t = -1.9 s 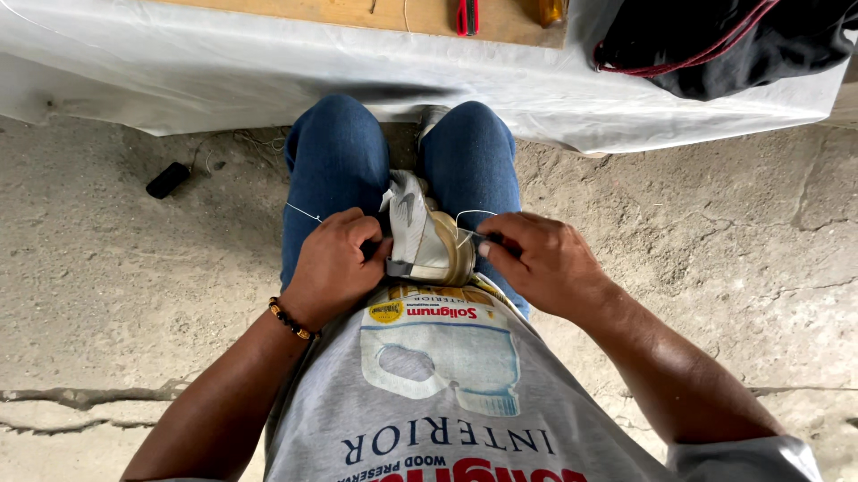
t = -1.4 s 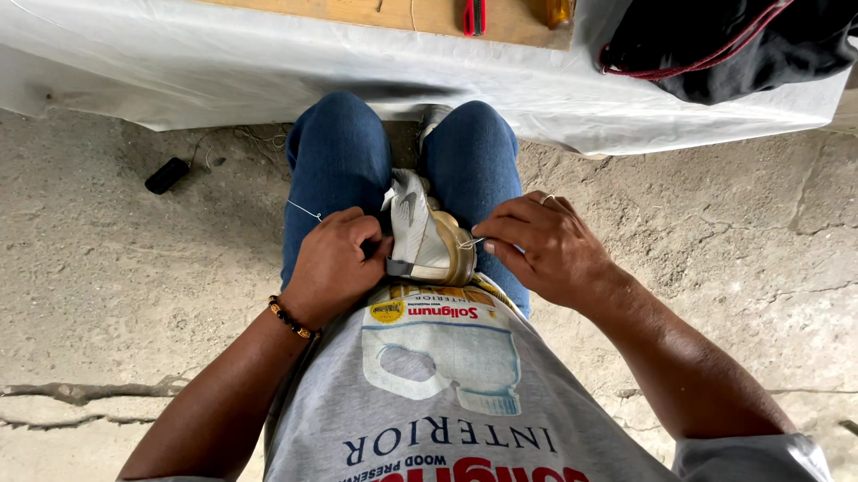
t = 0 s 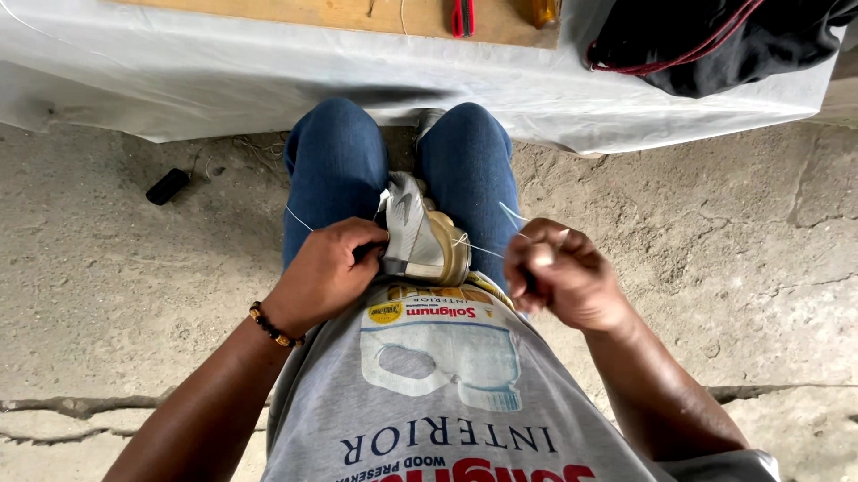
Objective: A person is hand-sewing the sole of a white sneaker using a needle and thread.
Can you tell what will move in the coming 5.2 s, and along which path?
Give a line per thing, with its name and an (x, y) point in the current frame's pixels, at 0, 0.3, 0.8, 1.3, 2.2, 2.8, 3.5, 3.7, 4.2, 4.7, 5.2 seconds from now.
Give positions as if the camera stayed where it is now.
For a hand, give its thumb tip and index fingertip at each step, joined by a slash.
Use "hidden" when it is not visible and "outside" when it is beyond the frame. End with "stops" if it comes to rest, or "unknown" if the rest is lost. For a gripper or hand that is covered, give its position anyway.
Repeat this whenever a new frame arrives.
stitching awl with dark handle: (527, 276) (482, 255) (476, 251) (527, 247) (502, 262) (504, 249) (488, 245) (484, 246) (496, 237) (486, 242) (474, 245)
white sewing thread: (483, 249) (463, 243) (452, 248) (320, 228) stops
left hand: (377, 252)/(393, 243) (380, 256)/(386, 245) (354, 243)/(322, 258) (413, 269)/(382, 263) (432, 258)/(436, 259) (433, 258)/(437, 255) (435, 264)/(441, 260) (434, 264)/(439, 262) (431, 262)/(434, 259) stops
right hand: (538, 251)/(523, 261) (441, 264)/(477, 253) (436, 261)/(472, 254) (502, 245)/(499, 245) (508, 265)/(490, 251) (496, 249)/(477, 234) (491, 244)/(467, 242) (489, 249)/(467, 246) (495, 242)/(475, 237) (482, 245)/(470, 247) (469, 255)/(468, 247)

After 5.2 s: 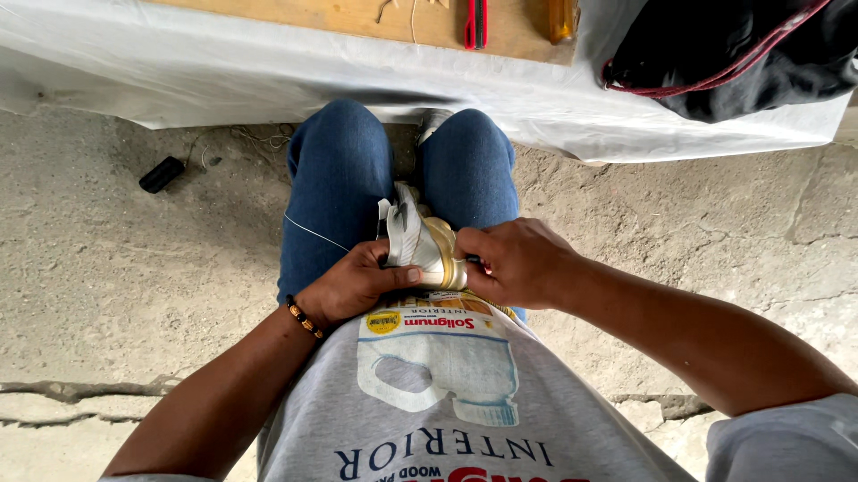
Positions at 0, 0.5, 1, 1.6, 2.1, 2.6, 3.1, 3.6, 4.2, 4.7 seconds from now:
stitching awl with dark handle: (473, 258) (471, 263) (467, 245) (493, 246) (493, 246) (497, 248) (481, 251) (483, 251) (520, 247) (532, 241)
white sewing thread: (316, 234) (316, 234) (316, 234) (345, 235) (361, 231) (368, 236) (307, 228) (312, 227) (490, 240) (494, 240)
left hand: (427, 276)/(431, 269) (427, 274)/(429, 269) (423, 269)/(423, 260) (300, 238)/(306, 234) (329, 220)/(328, 218) (339, 237)/(334, 233) (411, 259)/(435, 245) (424, 266)/(439, 250) (426, 257)/(431, 250) (404, 249)/(391, 255)
right hand: (467, 269)/(466, 260) (465, 268)/(468, 262) (462, 263)/(465, 238) (476, 257)/(477, 240) (474, 257)/(476, 239) (478, 259)/(481, 241) (476, 261)/(478, 246) (471, 263)/(485, 246) (470, 260)/(529, 246) (546, 224)/(529, 243)

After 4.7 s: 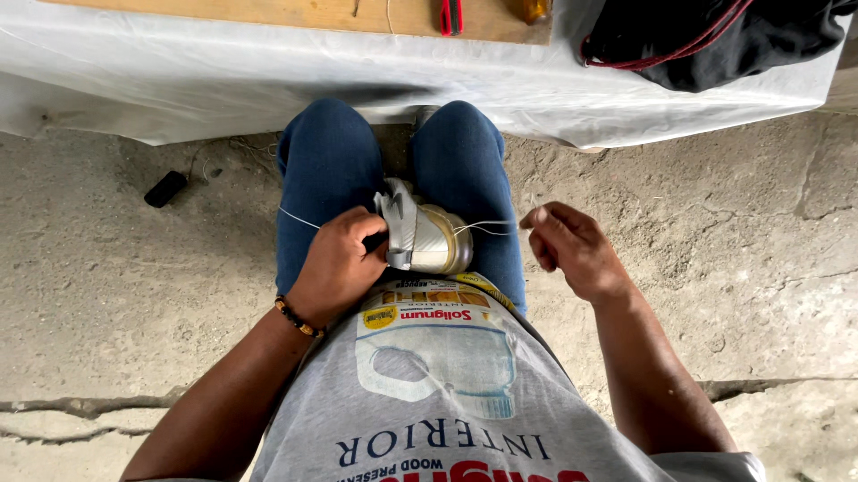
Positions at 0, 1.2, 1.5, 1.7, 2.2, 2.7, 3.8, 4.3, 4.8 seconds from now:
stitching awl with dark handle: (526, 225) (469, 239) (476, 237) (476, 237) (479, 236) (470, 238) (489, 252) stops
white sewing thread: (487, 226) (330, 220) (315, 205) (354, 224) (294, 179) (323, 207) (456, 204) stops
left hand: (398, 241)/(386, 247) (292, 205)/(285, 190) (368, 252)/(350, 254) (323, 223)/(302, 237) (384, 228)/(369, 203) (272, 190)/(242, 210) (404, 252)/(411, 250) (410, 258)/(408, 261) (411, 261)/(408, 263)
right hand: (537, 207)/(522, 227) (427, 267)/(439, 213) (435, 261)/(447, 208) (435, 262)/(448, 211) (439, 261)/(454, 210) (429, 264)/(445, 214) (463, 263)/(468, 235) (483, 256)/(465, 233) (485, 249)/(461, 234)

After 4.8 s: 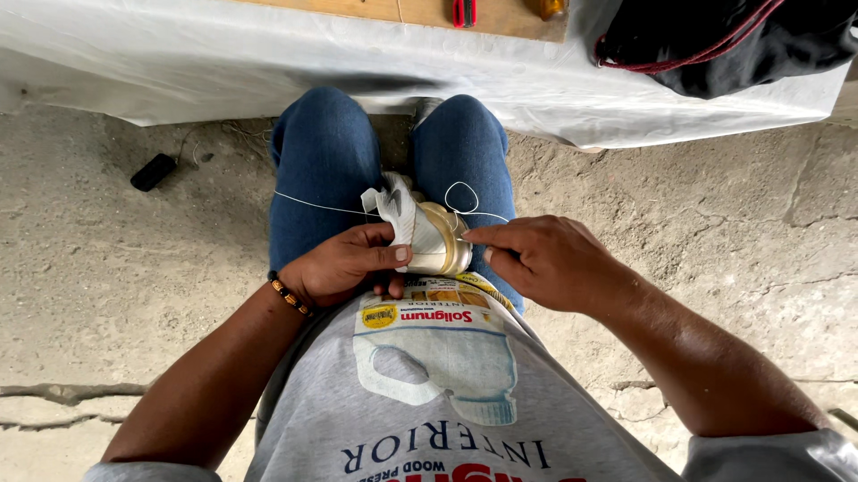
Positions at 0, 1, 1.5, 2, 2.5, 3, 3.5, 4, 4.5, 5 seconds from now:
stitching awl with dark handle: (493, 246) (473, 248) (485, 241) (490, 238) (475, 244) (476, 244) (493, 230) (474, 242) (470, 227) (494, 231)
white sewing thread: (463, 201) (463, 201) (463, 201) (463, 201) (463, 201) (463, 201) (463, 201) (463, 201) (463, 201) (357, 209)
left hand: (412, 257)/(408, 259) (418, 262)/(413, 261) (411, 258)/(408, 259) (407, 253)/(411, 253) (415, 256)/(408, 257) (413, 257)/(409, 258) (408, 255)/(408, 254) (412, 257)/(413, 254) (414, 240)/(408, 250) (312, 203)/(316, 191)
right hand: (489, 248)/(464, 232) (477, 253)/(463, 250) (488, 244)/(470, 240) (492, 243)/(469, 229) (481, 247)/(475, 249) (480, 247)/(470, 240) (487, 239)/(469, 237) (468, 251)/(469, 247) (467, 244)/(467, 228) (479, 241)/(480, 226)

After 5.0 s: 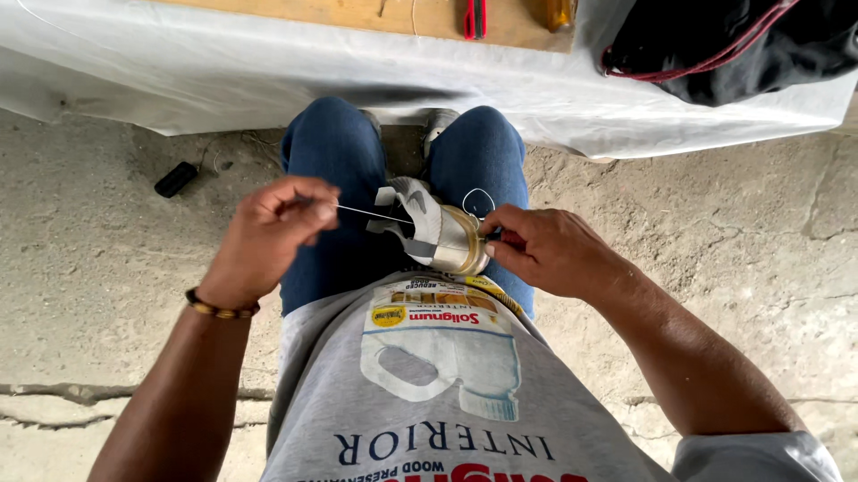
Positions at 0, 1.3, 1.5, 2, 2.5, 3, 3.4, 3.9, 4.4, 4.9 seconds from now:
white sneaker with tan sole: (436, 232) (436, 232) (434, 232) (420, 234) (417, 233) (417, 233) (417, 233) (422, 235) (423, 232) (439, 223)
stitching awl with dark handle: (504, 237) (527, 229) (504, 236) (505, 236) (495, 240) (495, 233) (498, 246) (501, 239) (504, 232) (512, 232)
white sewing thread: (373, 214) (483, 212) (478, 206) (482, 211) (330, 212) (460, 214) (464, 220) (510, 216) (469, 200) (497, 207)
left hand: (330, 208)/(334, 197) (440, 248)/(434, 239) (440, 260)/(435, 246) (386, 229)/(363, 245) (251, 182)/(241, 181) (331, 203)/(327, 183) (357, 217)/(360, 197) (370, 236)/(372, 235) (382, 237)/(399, 218) (398, 224)/(408, 209)
right hand: (490, 247)/(491, 233) (474, 252)/(532, 228) (486, 232)/(479, 236) (460, 255)/(488, 235) (484, 246)/(483, 231) (479, 245)/(467, 232) (490, 245)/(481, 237) outside (484, 235)/(481, 235) (450, 240)/(504, 209)

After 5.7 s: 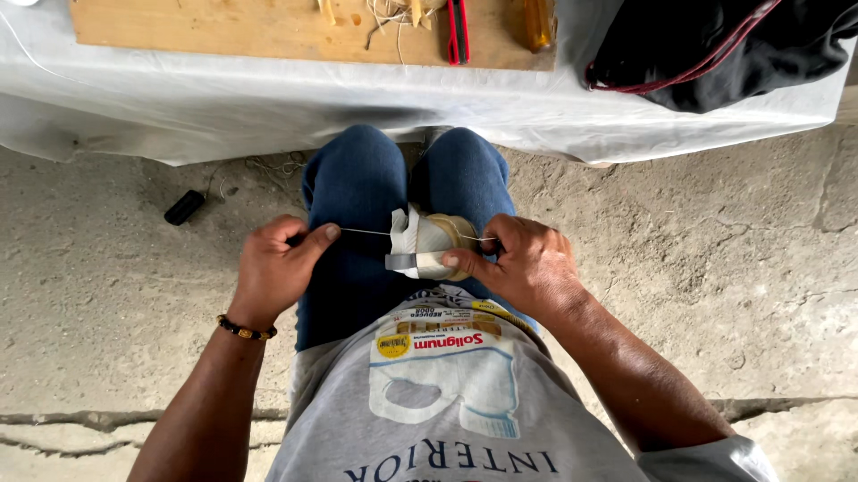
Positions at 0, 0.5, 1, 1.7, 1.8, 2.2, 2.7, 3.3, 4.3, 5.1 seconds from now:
stitching awl with dark handle: (491, 246) (559, 245) (517, 252) (498, 244) (497, 244) (495, 238) (493, 233) (477, 229) hidden (485, 225)
white sewing thread: (365, 232) (473, 216) stops
left hand: (330, 220)/(309, 254) (422, 278)/(423, 266) (417, 253)/(416, 265) (423, 250)/(424, 254) stops
right hand: (445, 254)/(491, 248) (532, 244)/(529, 227) (495, 254)/(493, 237) (489, 247)/(472, 226) (487, 246)/(469, 227) (487, 237)/(466, 228) (490, 231)/(464, 225) (481, 228)/(464, 230) (476, 234)/(466, 237) (485, 223)/(471, 228)

